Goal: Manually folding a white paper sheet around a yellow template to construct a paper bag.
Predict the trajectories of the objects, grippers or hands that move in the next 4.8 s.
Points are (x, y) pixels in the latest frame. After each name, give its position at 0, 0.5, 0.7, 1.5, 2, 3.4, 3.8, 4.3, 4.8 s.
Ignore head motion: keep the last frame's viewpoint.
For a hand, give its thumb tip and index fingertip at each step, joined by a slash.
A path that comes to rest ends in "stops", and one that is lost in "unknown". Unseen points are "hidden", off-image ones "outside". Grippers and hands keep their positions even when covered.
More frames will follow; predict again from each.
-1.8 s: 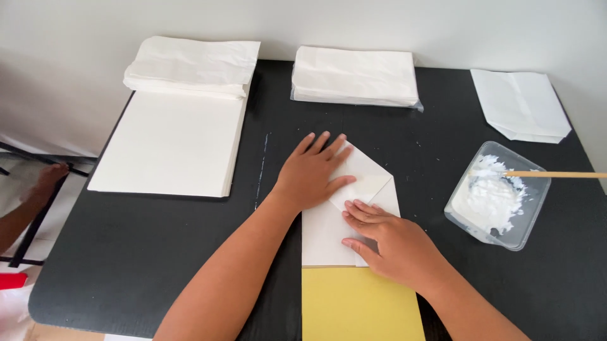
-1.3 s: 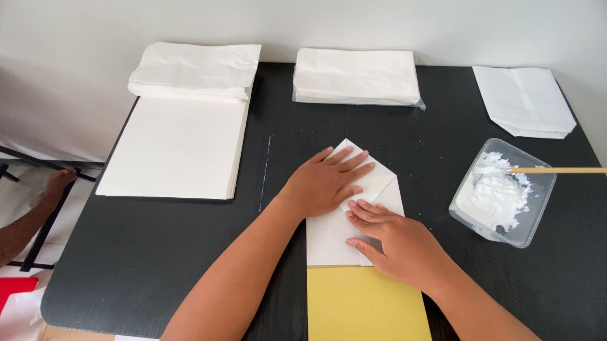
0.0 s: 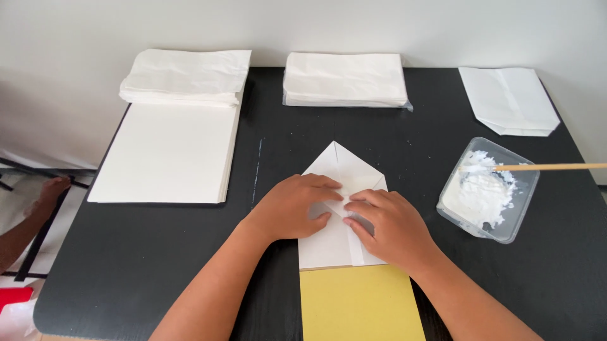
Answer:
left hand: (325, 215)/(342, 199) (337, 201)/(342, 197) (338, 196)/(340, 193) (327, 195)/(333, 173) (327, 207)/(326, 198) (325, 200)/(328, 191) (327, 201)/(334, 189) (326, 207)/(328, 202) (322, 209)/(322, 201)
right hand: (350, 222)/(347, 211) (347, 209)/(347, 194) (354, 205)/(355, 188) (362, 193)/(358, 190) (361, 202)/(358, 200) (363, 193)/(361, 196) (357, 199)/(358, 195) (345, 204)/(341, 205) (338, 204)/(334, 206)

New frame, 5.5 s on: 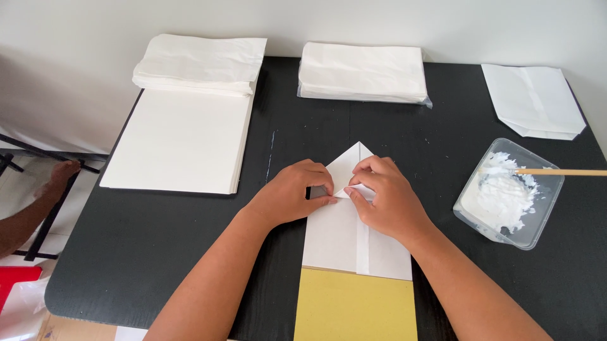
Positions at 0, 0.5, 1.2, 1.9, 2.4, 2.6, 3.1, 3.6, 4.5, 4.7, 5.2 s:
white paper bag folded around yellow template: (358, 213) (357, 213) (358, 213) (357, 213) (357, 213) (358, 211) (357, 206) (358, 197) stops
left hand: (332, 201)/(333, 197) (334, 201)/(339, 197) (334, 204)/(337, 196) (357, 214)/(358, 188) (357, 213)/(357, 188) (359, 215)/(359, 186) (356, 215)/(354, 183) (355, 205)/(350, 177) (355, 219)/(351, 179) (356, 221)/(351, 181) (346, 222)/(345, 187)
right hand: (354, 191)/(352, 192) (351, 187)/(358, 186) (368, 201)/(367, 186) (386, 228)/(388, 212) (378, 222)/(384, 207) (374, 226)/(374, 205) (368, 221)/(371, 202) (371, 210)/(376, 193) (359, 207)/(375, 179) (346, 210)/(355, 177) (349, 211)/(356, 182)

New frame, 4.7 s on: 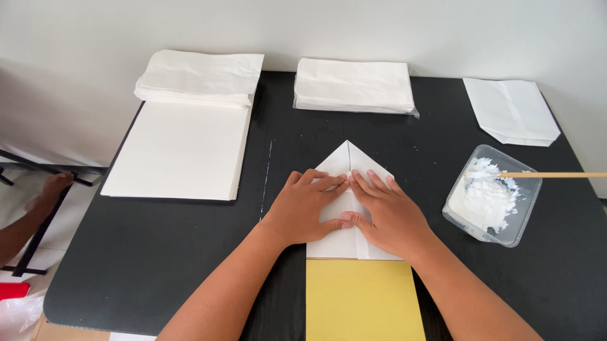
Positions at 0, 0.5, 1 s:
left hand: (352, 224)/(346, 187) (343, 225)/(341, 193) (338, 213)/(333, 188)

